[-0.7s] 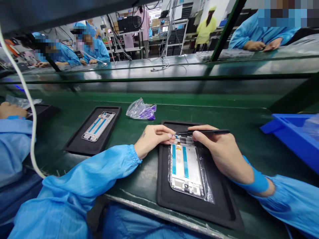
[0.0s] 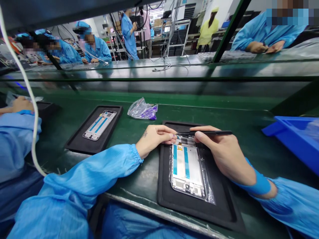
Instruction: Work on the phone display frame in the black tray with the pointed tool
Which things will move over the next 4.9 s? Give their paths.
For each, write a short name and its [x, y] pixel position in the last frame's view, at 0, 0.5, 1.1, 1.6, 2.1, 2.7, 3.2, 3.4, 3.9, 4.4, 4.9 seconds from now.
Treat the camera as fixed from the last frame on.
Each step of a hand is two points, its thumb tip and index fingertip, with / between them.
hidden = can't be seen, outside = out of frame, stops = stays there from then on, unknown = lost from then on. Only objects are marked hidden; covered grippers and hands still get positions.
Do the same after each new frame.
left hand: [174, 136]/[177, 133] [176, 134]/[174, 132] [172, 131]/[173, 134] [171, 130]/[174, 133] [175, 134]/[175, 131] [180, 134]/[175, 134] [182, 138]/[178, 135] [178, 138]/[178, 136] [177, 139]/[180, 138] [171, 137]/[179, 133] [168, 139]/[177, 133]
right hand: [194, 131]/[192, 130] [194, 132]/[191, 130] [194, 132]/[191, 130] [194, 131]/[192, 130] [195, 131]/[192, 130] [194, 134]/[192, 130] [195, 135]/[191, 135] [193, 137]/[189, 137] [192, 137]/[189, 139] [195, 132]/[191, 131] [193, 134]/[188, 133]

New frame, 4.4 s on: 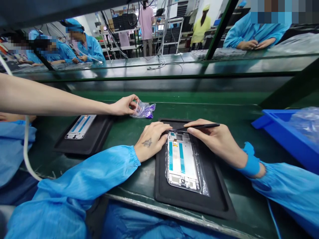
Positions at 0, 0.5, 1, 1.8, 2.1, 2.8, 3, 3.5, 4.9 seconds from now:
black pointed tweezers: [196, 127] [194, 130] [190, 136] [195, 126] [195, 125] [194, 126] [194, 126] [196, 126] [205, 121]
left hand: [167, 134]/[174, 129] [164, 135]/[172, 130] [169, 130]/[174, 129] [172, 129]/[173, 130] [171, 129]/[174, 130] [171, 129]/[173, 131] [171, 129]/[173, 131] [171, 129]/[173, 130] [172, 135]/[166, 136]
right hand: [189, 127]/[185, 127] [187, 130]/[183, 129] [186, 136]/[180, 133] [187, 127]/[184, 127] [186, 127]/[184, 127] [187, 127]/[184, 127] [187, 128]/[183, 127] [188, 126]/[186, 127] [195, 121]/[189, 117]

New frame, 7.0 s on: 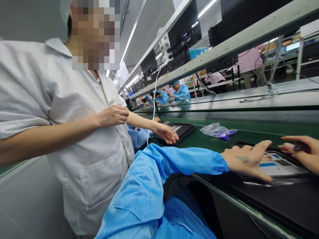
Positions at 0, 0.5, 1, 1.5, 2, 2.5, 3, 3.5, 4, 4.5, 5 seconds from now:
silver phone display frame with blue strips: [274, 165] [263, 154] [264, 149] [257, 133] [261, 133] [265, 129] [270, 125] [274, 122] [281, 113] outside outside
black pointed tweezers: [300, 147] [304, 148] [311, 150] [316, 142] outside outside outside outside outside outside outside
left hand: [273, 179]/[269, 139] [240, 159]/[276, 138] [234, 156]/[263, 139] [242, 140]/[269, 128] [251, 142]/[274, 129] [267, 135]/[282, 126] [268, 131]/[286, 124] [271, 130]/[287, 121] [262, 107]/[295, 104] [307, 100]/outside outside
right hand: [281, 142]/[284, 141] [276, 143]/[273, 144] [298, 138]/[290, 143] [282, 136]/[279, 134] [286, 135]/[282, 134] [289, 132]/[285, 132] [297, 129]/[293, 129] [305, 127]/[297, 128] [307, 119]/[294, 124] outside outside

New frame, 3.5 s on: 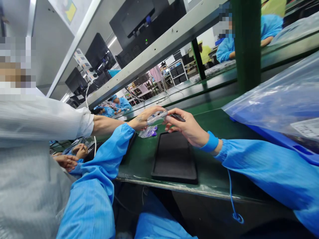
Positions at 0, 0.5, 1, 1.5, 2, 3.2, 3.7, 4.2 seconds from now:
silver phone display frame with blue strips: [157, 117] [158, 110] [159, 101] [159, 96] [157, 99] [167, 147] [170, 148] [169, 150]
black pointed tweezers: [176, 117] [179, 115] [183, 105] [187, 100] [184, 104] [179, 128] [186, 122] [187, 125]
left hand: [161, 121]/[165, 113] [153, 107]/[164, 102] [162, 101]/[169, 95] [164, 96]/[172, 91] [166, 100]/[172, 96] [162, 136]/[166, 137] [166, 145]/[171, 143] [165, 151]/[161, 139]
right hand: [165, 117]/[167, 117] [166, 112]/[165, 115] [171, 100]/[166, 105] [175, 96]/[167, 100] [171, 101]/[164, 104] [172, 130]/[170, 133] [182, 121]/[179, 124] [181, 126]/[179, 127]

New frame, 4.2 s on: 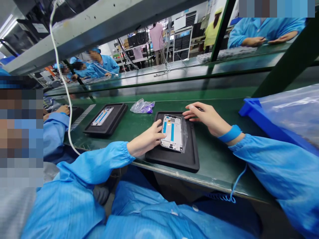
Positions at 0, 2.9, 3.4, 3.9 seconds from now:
silver phone display frame with blue strips: [172, 133] [147, 132] stops
black foam tray: [173, 142] [150, 131] [150, 132] [151, 135]
left hand: [169, 135]/[162, 118] [128, 134]/[131, 133] [127, 135]/[132, 134] [128, 139]/[131, 137]

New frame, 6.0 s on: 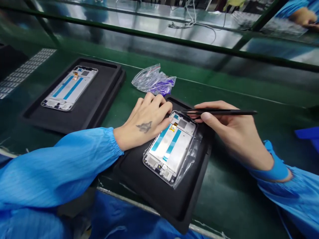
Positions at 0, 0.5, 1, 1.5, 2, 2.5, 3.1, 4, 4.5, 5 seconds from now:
silver phone display frame with blue strips: [170, 147] [170, 147] [170, 147] [170, 147] [170, 147] [170, 147] [170, 147] [184, 147] [184, 142] [186, 141]
black pointed tweezers: [219, 112] [215, 114] [215, 116] [220, 114] [214, 117] [220, 113] [217, 119] stops
left hand: [169, 116]/[167, 114] [170, 118]/[167, 116] [170, 117]/[167, 115] [171, 118]/[167, 116] [171, 118]/[167, 116] [170, 117]/[167, 116] [171, 119]/[172, 119] [177, 173]/[171, 171] [183, 162]/[170, 155] [195, 165]/[173, 149]
right hand: [198, 113]/[195, 107] [194, 115]/[191, 110] [194, 115]/[191, 111] [197, 113]/[195, 109] [193, 116]/[190, 111] [198, 111]/[196, 107] [199, 115]/[196, 107] [202, 113]/[197, 107] [204, 113]/[197, 108] [205, 113]/[198, 108]

